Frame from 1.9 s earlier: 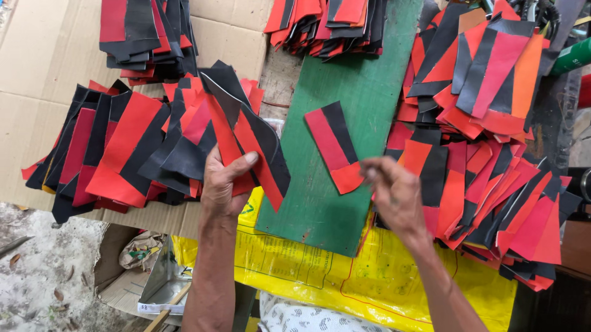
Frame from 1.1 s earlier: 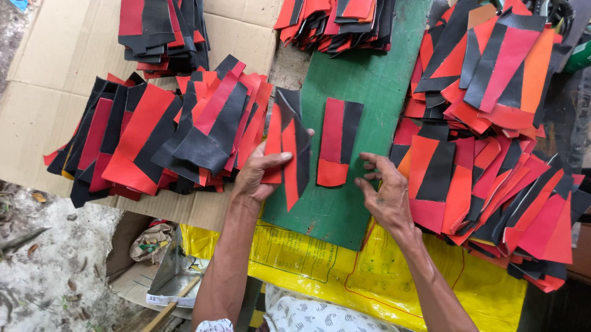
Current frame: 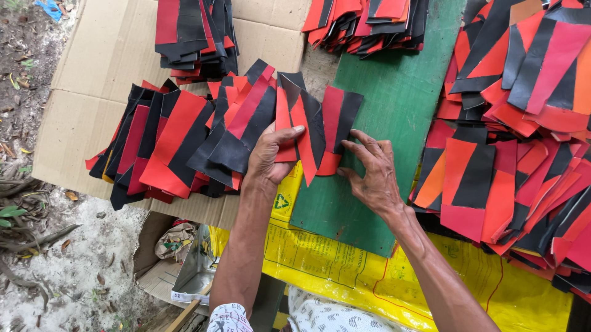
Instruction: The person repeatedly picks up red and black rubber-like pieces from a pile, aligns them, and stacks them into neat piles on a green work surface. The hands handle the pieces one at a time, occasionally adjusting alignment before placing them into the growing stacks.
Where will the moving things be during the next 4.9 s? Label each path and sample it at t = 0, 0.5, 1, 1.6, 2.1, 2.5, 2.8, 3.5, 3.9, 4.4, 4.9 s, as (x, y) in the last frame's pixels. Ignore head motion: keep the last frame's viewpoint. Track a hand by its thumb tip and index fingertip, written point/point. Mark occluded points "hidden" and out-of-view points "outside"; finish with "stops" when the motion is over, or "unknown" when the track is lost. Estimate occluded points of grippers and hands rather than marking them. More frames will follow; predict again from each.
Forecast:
crimson and black rectangular piece with red end: (338, 129) (345, 121) (345, 121) (345, 121) (345, 121) (345, 121) (345, 121) (345, 121) (345, 121) (345, 121) (333, 166)
red and black triangular piece: (307, 132) (312, 135) (312, 135) (314, 138) (313, 139) (316, 140) (329, 147) (326, 128) (326, 130) (345, 128) (329, 131)
black tapered piece with red side strip: (285, 111) (291, 110) (291, 110) (292, 110) (291, 111) (295, 109) (315, 109) (324, 90) (323, 91) (349, 79) (336, 89)
left hand: (298, 128)/(300, 111) (301, 130)/(307, 115) (303, 129)/(306, 113) (305, 130)/(305, 115) (303, 130)/(305, 115) (309, 133)/(310, 120) (325, 143)/(326, 124) (322, 124)/(316, 101) (322, 126)/(318, 109) (343, 124)/(349, 111) (330, 124)/(328, 111)
right hand: (342, 173)/(344, 142) (344, 173)/(349, 141) (342, 170)/(348, 138) (342, 170)/(349, 137) (359, 154)/(347, 136) (340, 169)/(349, 137) (349, 166)/(352, 137) (345, 173)/(350, 137) (344, 166)/(349, 134) (342, 164)/(355, 147) (347, 160)/(363, 125)

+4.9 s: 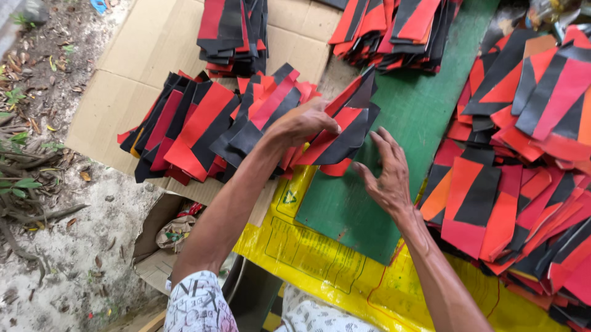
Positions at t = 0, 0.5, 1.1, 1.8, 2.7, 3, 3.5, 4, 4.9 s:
crimson and black rectangular piece with red end: (340, 164) (253, 123) (238, 121) stops
red and black triangular piece: (340, 134) (219, 124) (343, 135) (394, 174) (405, 182) (408, 178) stops
black tapered piece with red side strip: (351, 95) (223, 72) (327, 95) (395, 123) (420, 137) (424, 132) (428, 132) (402, 106) (369, 156)
left hand: (342, 127)/(341, 116) (227, 111)/(230, 98) (338, 137)/(338, 123) (391, 159)/(388, 146) (411, 162)/(402, 149) (415, 158)/(405, 148) (417, 157)/(407, 134) (401, 125)/(400, 119) (373, 186)/(357, 166)
right hand: (354, 163)/(373, 131) (361, 163)/(373, 137) (357, 155)/(361, 143) (415, 197)/(416, 192) (419, 206)/(423, 198) (420, 203)/(425, 195) (423, 205)/(427, 196) (421, 208)/(422, 181) (417, 208)/(419, 180)

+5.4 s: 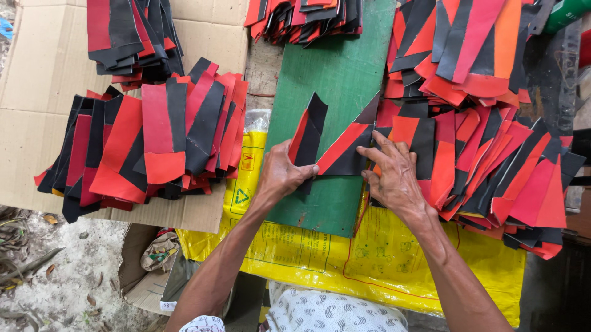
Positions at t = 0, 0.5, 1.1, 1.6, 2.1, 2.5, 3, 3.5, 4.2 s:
red and black triangular piece: (351, 148) (351, 148) (351, 148) (350, 148) (351, 147) (413, 149) (491, 189) (497, 187) (497, 187)
black tapered piece with red side strip: (307, 138) (305, 137) (256, 135) (300, 163) (298, 163) (301, 159) (311, 153) (342, 135) (355, 139)
left hand: (317, 168)/(299, 148) (314, 167)/(303, 144) (262, 152)/(267, 145) (297, 175)/(306, 164) (297, 178)/(304, 168) (296, 174)/(304, 165) (299, 163)/(310, 154) (335, 139)/(325, 127) (347, 132)/(340, 131)
right hand: (366, 177)/(360, 151) (360, 162)/(358, 151) (348, 170)/(349, 132) (345, 166)/(356, 130) (348, 163)/(384, 120) (424, 169)/(424, 163) (495, 189)/(512, 180) (382, 168)/(380, 149) (500, 207)/(538, 196)

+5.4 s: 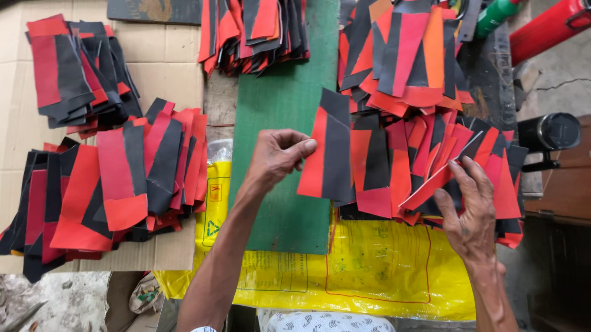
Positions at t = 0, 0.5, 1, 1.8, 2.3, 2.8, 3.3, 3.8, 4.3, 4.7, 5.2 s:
red and black triangular piece: (443, 180) (432, 178) hidden hidden hidden (398, 209) stops
black tapered piece with red side strip: (328, 148) (385, 173) (364, 174) stops
red and black piece with notched end: hidden outside outside outside (239, 42) (257, 152) (235, 167) (226, 167) (226, 165) (226, 165) (234, 160)
left hand: (314, 144)/(313, 146) (380, 182)/(368, 153) (230, 18)/(223, 29) outside outside (219, 164)/(209, 140) (225, 205)/(202, 184) (218, 211)/(204, 192) (218, 209)/(205, 188) (217, 217)/(204, 198) (244, 229)/(239, 210)
right hand: (436, 191)/(453, 164) (434, 178)/(452, 143) (289, 49)/(288, 34) (262, 27)/outside (298, 45)/(290, 25) (287, 169)/(280, 149) (259, 194)/(250, 173) (257, 188)/(239, 162) (255, 187)/(238, 160) (252, 181)/(240, 161) (255, 179)/(244, 161)

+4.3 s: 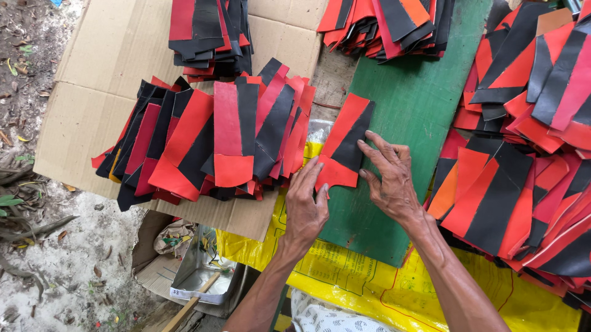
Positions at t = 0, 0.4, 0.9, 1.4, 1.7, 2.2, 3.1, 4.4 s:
red and black piece with notched end: (344, 144) (344, 144) (363, 143) (342, 142) (342, 142) (342, 142) (345, 145) (342, 141)
left hand: (324, 187)/(318, 162) (324, 195)/(315, 172) (358, 216)/(365, 197) (326, 194)/(318, 173) (328, 194)/(321, 173) (327, 197)/(320, 171) (328, 194)/(322, 176) (327, 191)/(319, 172)
right hand: (363, 175)/(360, 144) (363, 169)/(359, 145) (366, 167)/(363, 146) (363, 168)/(364, 136) (357, 172)/(361, 141) (359, 174)/(361, 138) (367, 158)/(363, 143) (351, 181)/(363, 136)

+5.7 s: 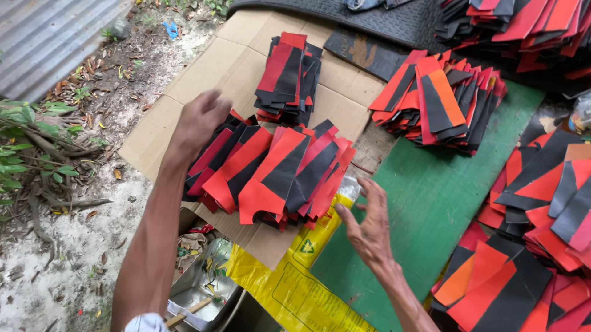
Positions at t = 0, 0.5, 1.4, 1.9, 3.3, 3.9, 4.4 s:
thick stack of black and crimson pieces: (289, 79) (290, 77) (294, 69) (291, 69) (316, 54) (320, 56) (319, 49)
thin bunch of red and black pieces: hidden hidden hidden (313, 80) (332, 77) (343, 78) (365, 83)
left hand: (227, 102)/(218, 92) (292, 81)/(285, 87) (288, 57)/(299, 73) (294, 62)/(292, 81) (319, 69)/(300, 50) (321, 82)/(327, 66) (298, 61)/(301, 46)
right hand: (338, 208)/(360, 179) (350, 191)/(371, 167) (322, 75)/(308, 86) (308, 83)/(312, 84) (327, 88)/(335, 76) (330, 86)/(343, 73) (354, 82)/(355, 81)

